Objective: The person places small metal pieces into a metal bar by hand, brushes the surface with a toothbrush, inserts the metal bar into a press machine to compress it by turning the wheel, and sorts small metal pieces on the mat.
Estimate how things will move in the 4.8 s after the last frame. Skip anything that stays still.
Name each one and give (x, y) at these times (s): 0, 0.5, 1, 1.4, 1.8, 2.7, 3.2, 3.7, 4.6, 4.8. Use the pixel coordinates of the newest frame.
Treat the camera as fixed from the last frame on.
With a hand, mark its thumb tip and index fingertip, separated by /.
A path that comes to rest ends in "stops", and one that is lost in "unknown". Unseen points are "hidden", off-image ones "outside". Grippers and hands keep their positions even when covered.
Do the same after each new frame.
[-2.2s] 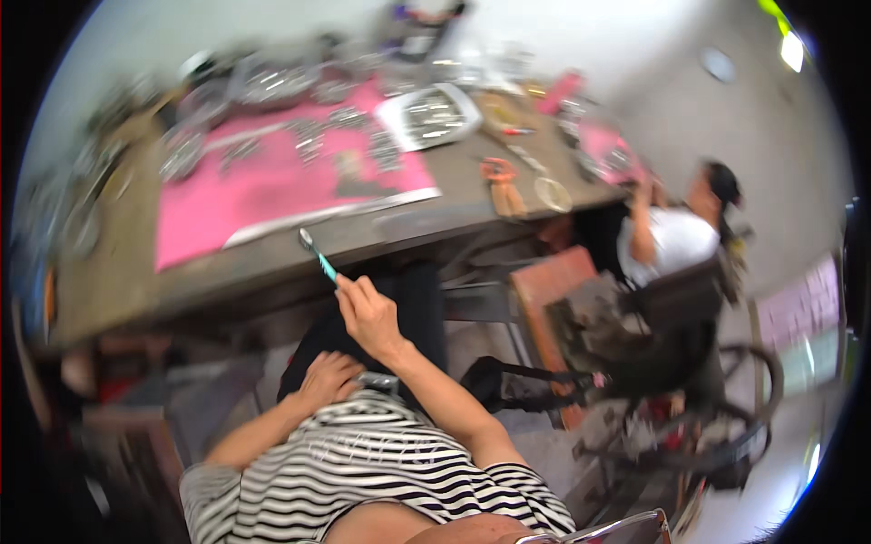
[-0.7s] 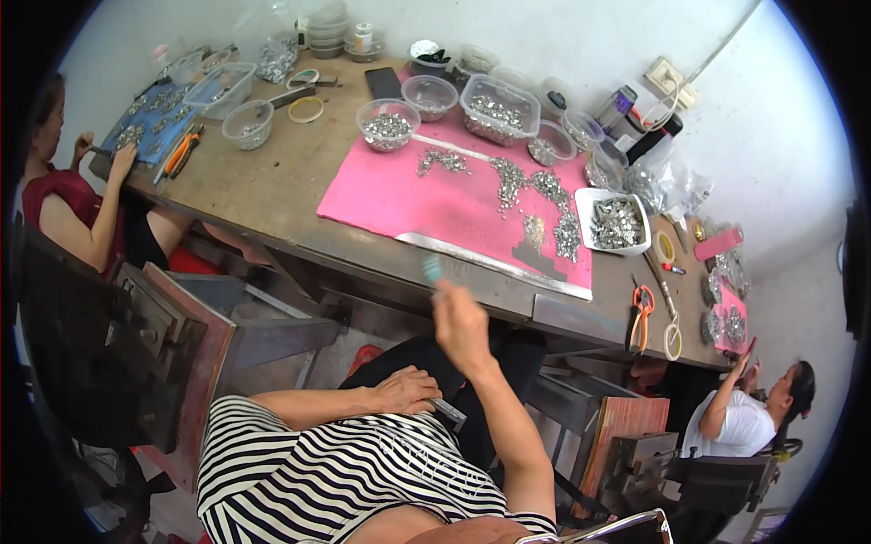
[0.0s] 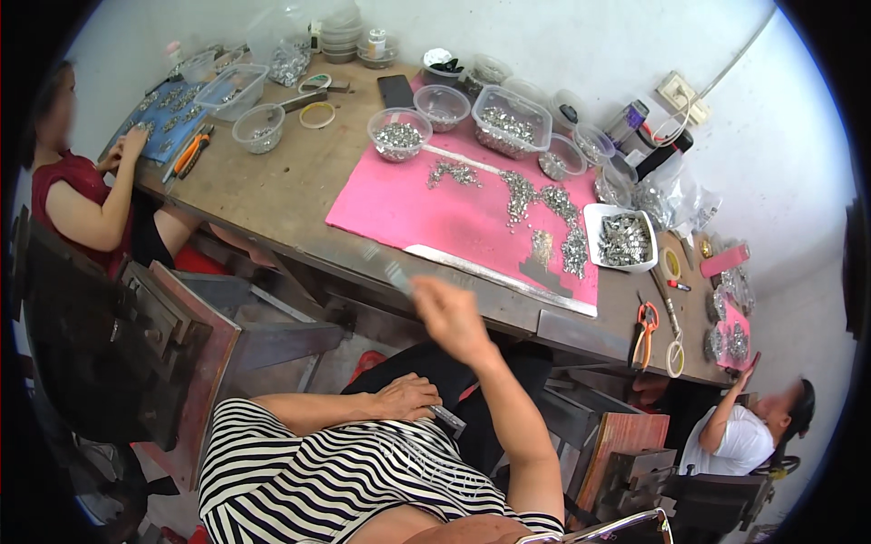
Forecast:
teal toothbrush: (392, 272) (360, 275) (622, 315) stops
long metal bar jig: (444, 416) (440, 412) (465, 390) (550, 365) (623, 468) (637, 475) (637, 480) stops
left hand: (429, 417)/(438, 403) (428, 414)/(435, 401) (454, 395)/(461, 382) (533, 366)/(546, 353) (618, 460)/(631, 456) (630, 481)/(651, 446) (600, 498)/(639, 471) (600, 498)/(641, 471) (613, 501)/(648, 479) (615, 499)/(649, 477)
right hand: (420, 289)/(416, 276) (394, 292)/(386, 283) (613, 328)/(622, 322) (551, 400)/(570, 366) (601, 486)/(625, 478) (615, 482)/(631, 495) (603, 496)/(625, 497) outside unknown

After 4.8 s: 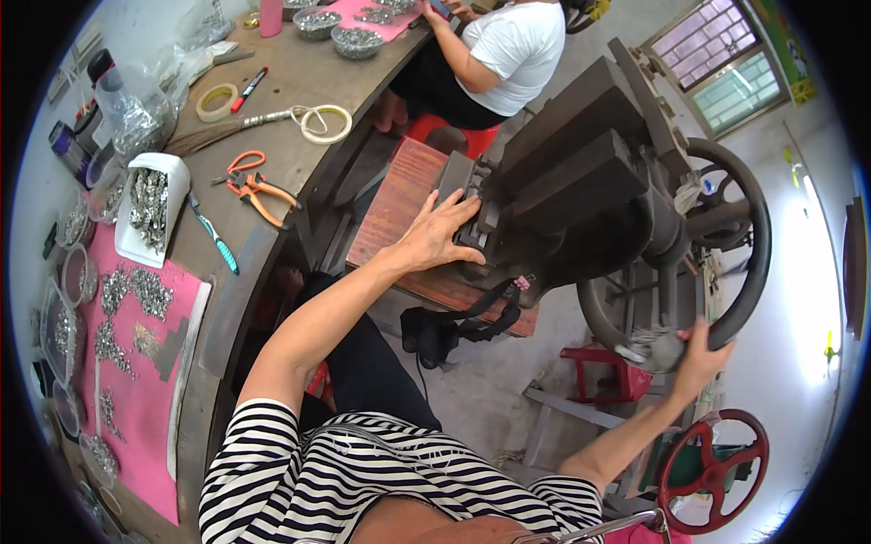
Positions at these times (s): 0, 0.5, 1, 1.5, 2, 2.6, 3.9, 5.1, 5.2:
long metal bar jig: (476, 222) (470, 222) (479, 220) (398, 238) (213, 386) (200, 382) (195, 419) stops
dark press handwheel: (678, 245) (674, 243) (677, 259) (667, 270) stops
left hand: (480, 264)/(475, 201) (470, 267)/(467, 201) (466, 215)/(486, 178) (386, 251)/(381, 229) (216, 408)/(197, 403) (202, 404)/(184, 398) (200, 411)/(170, 411) stops
right hand: (705, 316)/(711, 319) (688, 316)/(705, 321) (772, 241)/(787, 228) (457, 270)/(473, 221) (232, 353)/(208, 353) (217, 374)/(188, 351) (158, 219)/(154, 215) (193, 279)/(191, 275) (194, 328)/(189, 325)

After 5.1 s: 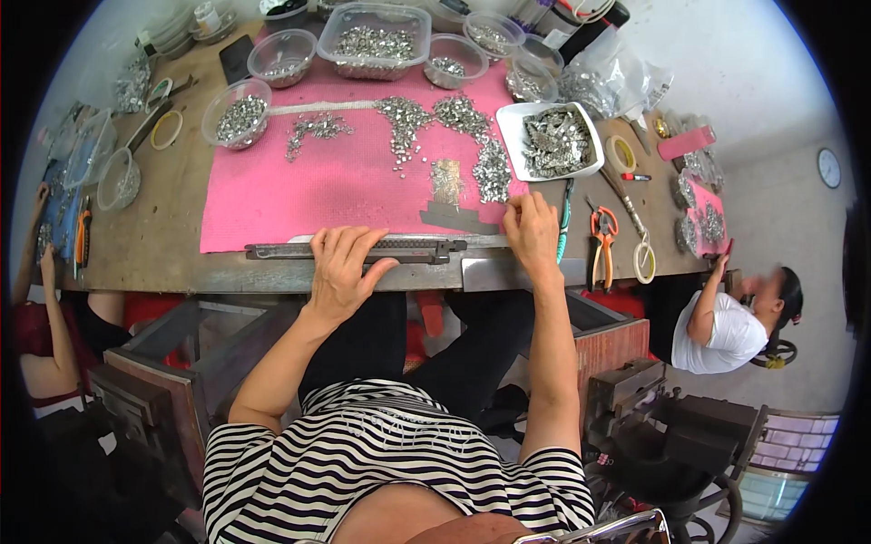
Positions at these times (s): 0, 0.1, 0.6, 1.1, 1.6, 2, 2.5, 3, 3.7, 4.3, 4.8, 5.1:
left hand: (392, 262)/(381, 230) (393, 262)/(380, 230) (394, 260)/(385, 228) (436, 210)/(450, 167) (455, 220)/(472, 198) (457, 199)/(459, 191) (462, 202)/(463, 192) (415, 217)/(419, 210) (405, 227)/(405, 221) (416, 249)/(416, 240) (259, 113)/(258, 106) (242, 55)/(218, 49)
right hand: (510, 208)/(514, 206) (478, 230)/(481, 225) (445, 248)/(443, 239) (489, 204)/(491, 174) (489, 224)/(495, 187) (484, 208)/(484, 202) (475, 212)/(477, 207) (479, 207)/(485, 208) (438, 243)/(441, 238) (447, 246)/(445, 236) (457, 250)/(463, 235) (481, 248)/(488, 236)

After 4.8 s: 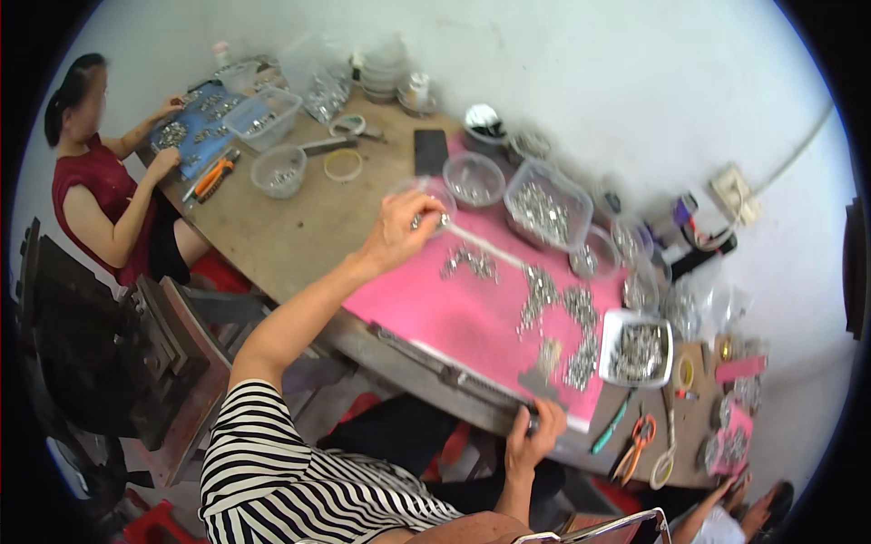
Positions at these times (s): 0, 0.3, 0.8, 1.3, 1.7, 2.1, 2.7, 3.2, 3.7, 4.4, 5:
black smartphone: (430, 151) (424, 156) (434, 170) (427, 169) (427, 165) (426, 167) (431, 174) (430, 175) (434, 180) (423, 152) (423, 152)
left hand: (436, 219)/(438, 213) (429, 144)/(410, 123) (452, 159)/(439, 123) (451, 162)/(438, 125) (444, 131)/(419, 121) (449, 141)/(422, 120) (451, 164)/(442, 121) (450, 165)/(444, 124) (456, 167)/(453, 128) (463, 370)/(477, 361) (461, 391)/(472, 368)

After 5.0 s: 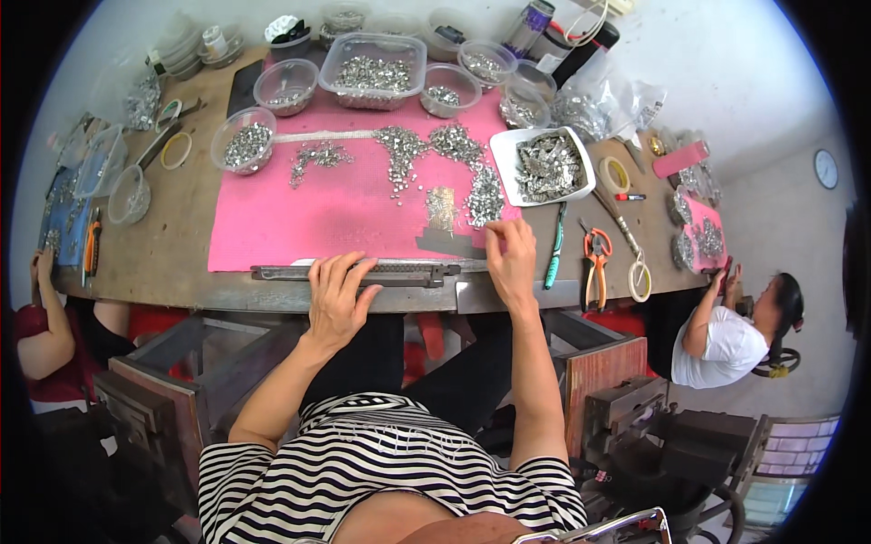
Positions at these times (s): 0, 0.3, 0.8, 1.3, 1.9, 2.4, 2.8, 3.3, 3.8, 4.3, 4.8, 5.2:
round clear bowl of metal pieces: (245, 141) (245, 141) (245, 141) (245, 141) (245, 141) (245, 141) (245, 141) (245, 141) (254, 142) (342, 184) (358, 187) (353, 184)
left hand: (376, 288)/(371, 260) (376, 290)/(371, 261) (377, 288)/(371, 259) (379, 289)/(374, 260) (377, 287)/(370, 257) (224, 514)/(219, 485) (233, 499)/(234, 509) (228, 143)/(208, 133) (224, 144)/(230, 141) (304, 163)/(320, 157) (359, 248)/(326, 162) (358, 248)/(320, 160)
right hand: (489, 232)/(489, 228) (469, 209)/(472, 207) (447, 242)/(451, 240) (421, 273)/(422, 268) (416, 271)/(426, 254) (389, 519)/(348, 514) (402, 512)/(359, 493) (484, 268)/(473, 254) (469, 247)/(462, 233) (356, 164)/(362, 153) (383, 166)/(393, 139) (379, 168)/(388, 138)

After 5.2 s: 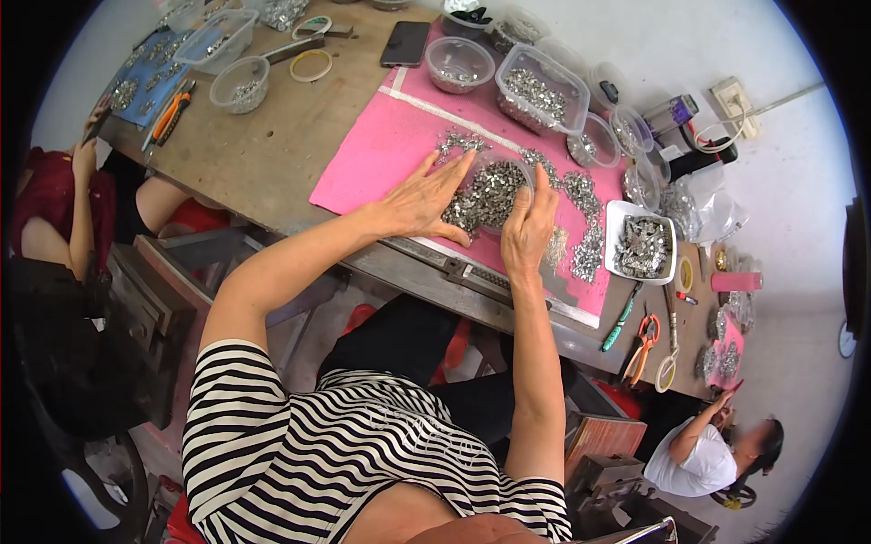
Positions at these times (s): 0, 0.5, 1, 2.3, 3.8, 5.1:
round clear bowl of metal pieces: (497, 189) (500, 185) (513, 180) (407, 90) stops
left hand: (465, 246)/(469, 150) (467, 248)/(471, 144) (475, 225)/(471, 134) (403, 131)/(385, 92) (422, 207)/(428, 185) (373, 182)/(377, 161)
right hand: (523, 186)/(540, 163) (527, 181)/(543, 159) (555, 180)/(541, 166) (505, 241)/(506, 235) (493, 219)/(497, 220) (639, 399)/(637, 391)

